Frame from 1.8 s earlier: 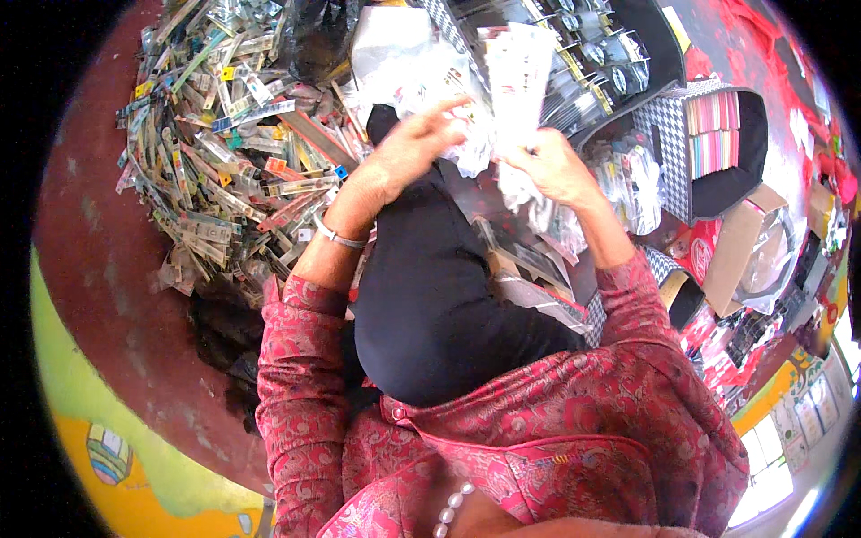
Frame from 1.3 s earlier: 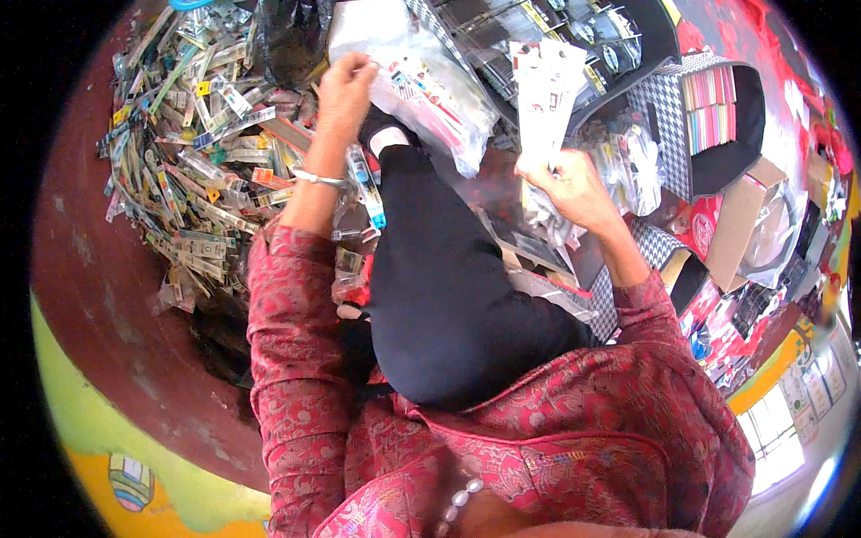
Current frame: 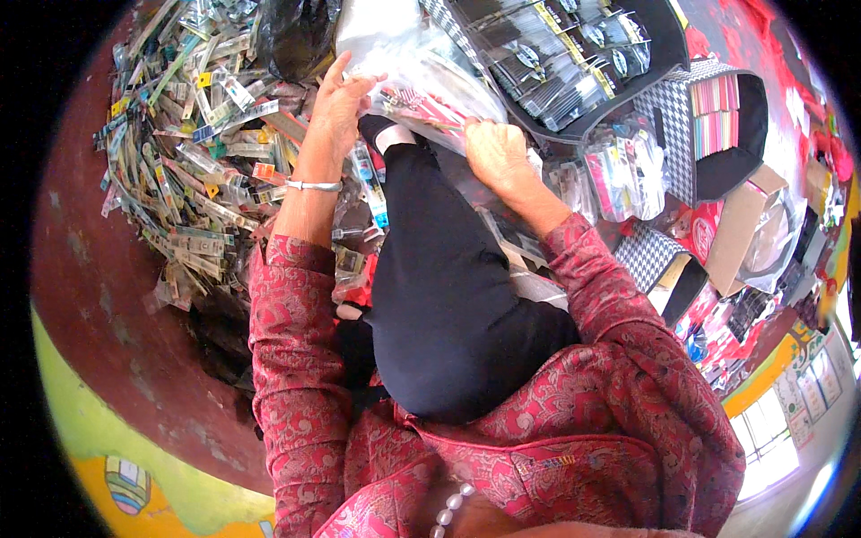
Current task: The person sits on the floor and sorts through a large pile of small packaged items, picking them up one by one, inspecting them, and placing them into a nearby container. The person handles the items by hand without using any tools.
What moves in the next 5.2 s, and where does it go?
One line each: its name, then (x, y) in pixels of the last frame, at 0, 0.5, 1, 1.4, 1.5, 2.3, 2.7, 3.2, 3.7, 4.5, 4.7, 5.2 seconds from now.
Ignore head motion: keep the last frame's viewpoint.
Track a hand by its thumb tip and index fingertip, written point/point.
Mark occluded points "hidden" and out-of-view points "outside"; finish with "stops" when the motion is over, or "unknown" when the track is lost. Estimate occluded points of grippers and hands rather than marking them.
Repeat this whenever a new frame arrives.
clear plastic bag of pen refill packets: (433, 91) (426, 102) (406, 116) (417, 142) (415, 142) (405, 114) (341, 128) (315, 221) (303, 232) (228, 231) (269, 206) (323, 179)
crumpled white cloth: (534, 161) (536, 151) (560, 171) (546, 192) (540, 193) (581, 164) (454, 128) (377, 171) (396, 63) (412, 64) (417, 64) (427, 66)
left hand: (374, 80)/(357, 59) (366, 83)/(356, 57) (308, 107)/(313, 87) (329, 203)/(342, 172) (341, 216)/(355, 183) (280, 95)/(284, 75) (230, 206)/(229, 177) (283, 292)/(286, 282) (252, 290)/(261, 270) (260, 286)/(246, 269) (258, 249)/(252, 246) (303, 182)/(298, 175)
right hand: (475, 137)/(478, 132) (461, 127)/(480, 107) (481, 180)/(484, 174) (477, 207)/(479, 203) (474, 210)/(479, 209) (485, 132)/(488, 124) (427, 106)/(423, 94) (309, 144)/(311, 131) (396, 62)/(408, 45) (206, 149)/(239, 158) (233, 111)/(261, 121) (289, 160)/(287, 161)

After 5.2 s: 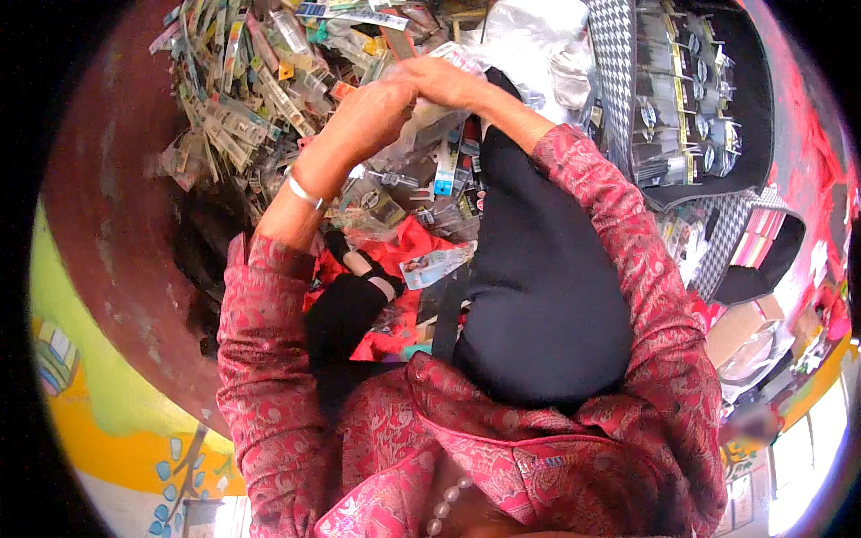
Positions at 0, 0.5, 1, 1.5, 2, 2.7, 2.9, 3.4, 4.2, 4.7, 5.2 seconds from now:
clear plastic bag of pen refill packets: (428, 118) (416, 112) (415, 113) (411, 108) (406, 113) (399, 97) (400, 103) (409, 91) stops
left hand: (405, 111)/(401, 101) (419, 69)/(415, 62) (393, 68)/(389, 62) (380, 67)/(377, 71) (413, 67)/(408, 57) (392, 16)/(386, 22) (383, 62)/(381, 53) (381, 93)/(393, 74) (387, 79)/(385, 87) (398, 83)/(400, 88) (385, 80)/(396, 87)
right hand: (396, 82)/(389, 82) (403, 83)/(394, 87) (393, 60)/(397, 77) (406, 66)/(399, 68) (403, 77)/(395, 80) (399, 81)/(415, 94) (397, 71)/(414, 90) (399, 58)/(392, 64) (400, 86)/(401, 52) (413, 78)/(399, 39) (416, 78)/(407, 52)

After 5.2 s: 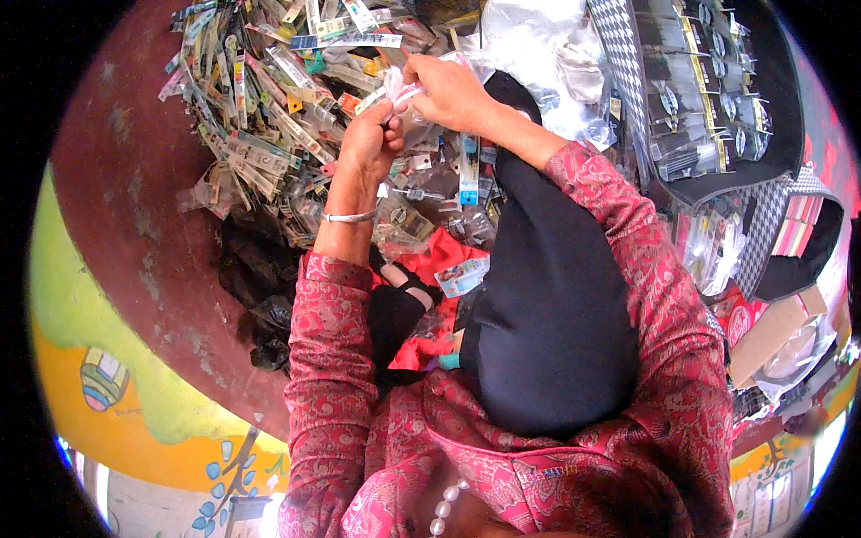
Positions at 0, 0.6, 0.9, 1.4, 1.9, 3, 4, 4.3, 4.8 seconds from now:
clear plastic bag of pen refill packets: (414, 110) (416, 107) (423, 111) (420, 111) (427, 115) (440, 80) (429, 104) (425, 97) (430, 88)
left hand: (390, 100)/(401, 106) (401, 105)/(406, 117) (404, 104)/(415, 115) (383, 110)/(394, 106) (395, 121)/(399, 120) (402, 103)/(409, 97) (413, 99)/(414, 98) stops
right hand: (419, 95)/(405, 70) (418, 89)/(403, 80) (421, 92)/(401, 82) (428, 86)/(428, 82) (401, 81)/(392, 84) (396, 97)/(408, 97) (413, 85)/(415, 84) (413, 92)/(417, 94) (421, 92)/(412, 84)

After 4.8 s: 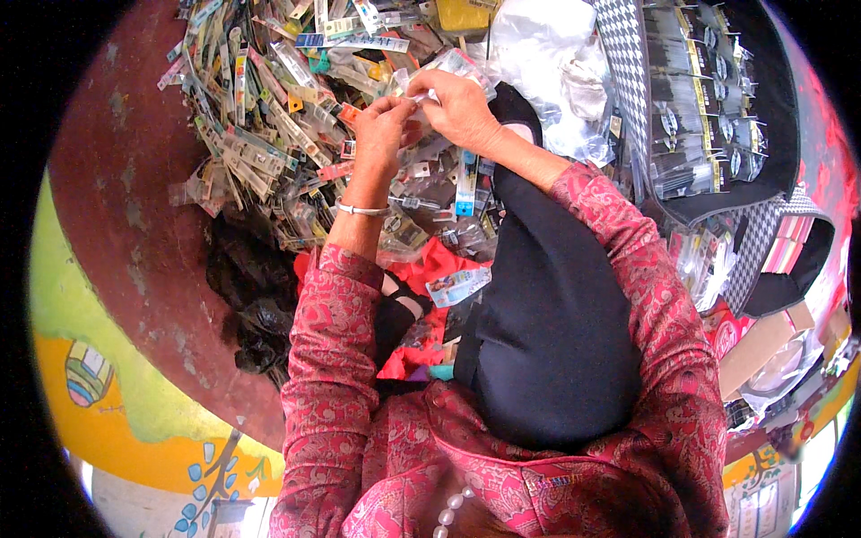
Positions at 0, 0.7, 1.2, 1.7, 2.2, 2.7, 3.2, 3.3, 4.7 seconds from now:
clear plastic bag of pen refill packets: (433, 97) (428, 98) (426, 113) stops
left hand: (410, 104)/(411, 106) (415, 105)/(415, 109) (414, 107)/(414, 109) (412, 110)/(415, 111) (410, 108)/(412, 113) (406, 108)/(411, 114) (413, 108)/(417, 110) (413, 108)/(416, 111) (393, 123)/(388, 126)
right hand: (425, 101)/(416, 92) (427, 100)/(421, 96) (421, 100)/(418, 91) (427, 110)/(416, 105) (426, 108)/(416, 101) (429, 112)/(421, 108) (427, 103)/(427, 96) (429, 103)/(431, 95) (432, 110)/(436, 111)

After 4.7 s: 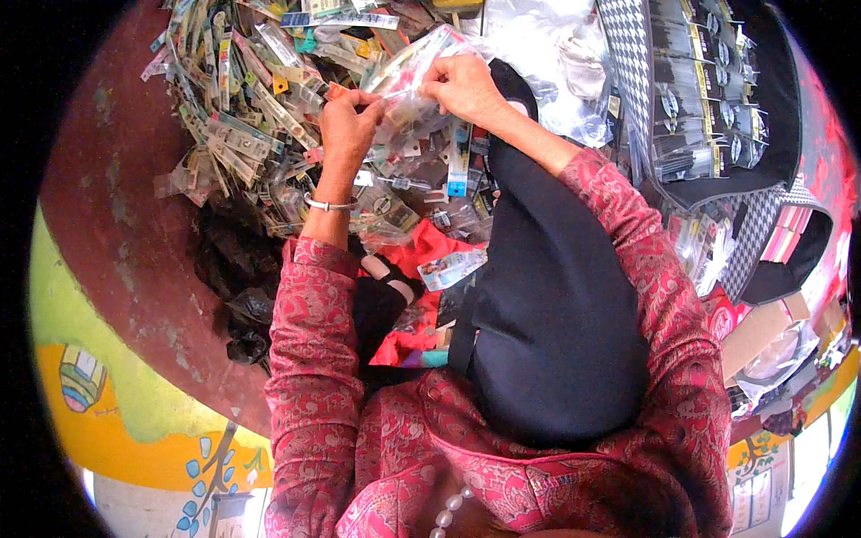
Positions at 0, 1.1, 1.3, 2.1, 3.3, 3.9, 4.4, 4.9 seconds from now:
clear plastic bag of pen refill packets: (417, 83) (500, 119) (696, 266) (672, 242) (681, 245) hidden hidden hidden
left hand: (382, 102)/(377, 105) (334, 294)/(335, 283) (332, 288)/(333, 278) (339, 307)/(339, 296) (335, 311)/(335, 300) (344, 267)/(333, 259) (317, 284)/(304, 276) (322, 299)/(315, 296)
right hand: (422, 87)/(427, 89) (502, 146)/(504, 137) (697, 275)/(696, 253) (657, 249)/(658, 246) (583, 227)/(591, 226) outside unknown

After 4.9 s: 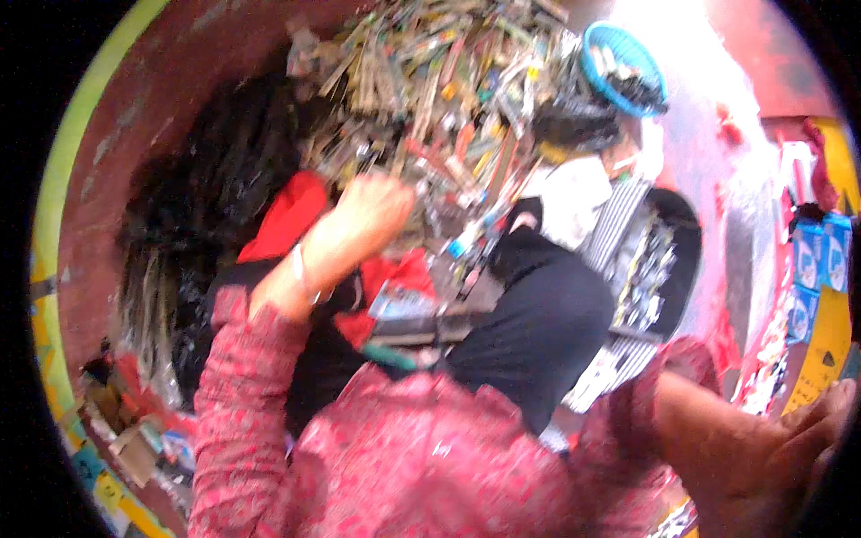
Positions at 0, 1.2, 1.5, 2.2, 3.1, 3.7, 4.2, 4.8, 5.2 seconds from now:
red refill packet: hidden (426, 158) (426, 158) (426, 158) (426, 158) (492, 125) hidden hidden hidden
left hand: (396, 212)/(393, 206) (402, 226)/(401, 220) (410, 243)/(409, 237) (419, 253)/(416, 247) (413, 258)/(409, 252) (414, 254)/(411, 250) (409, 256)/(408, 251) stops

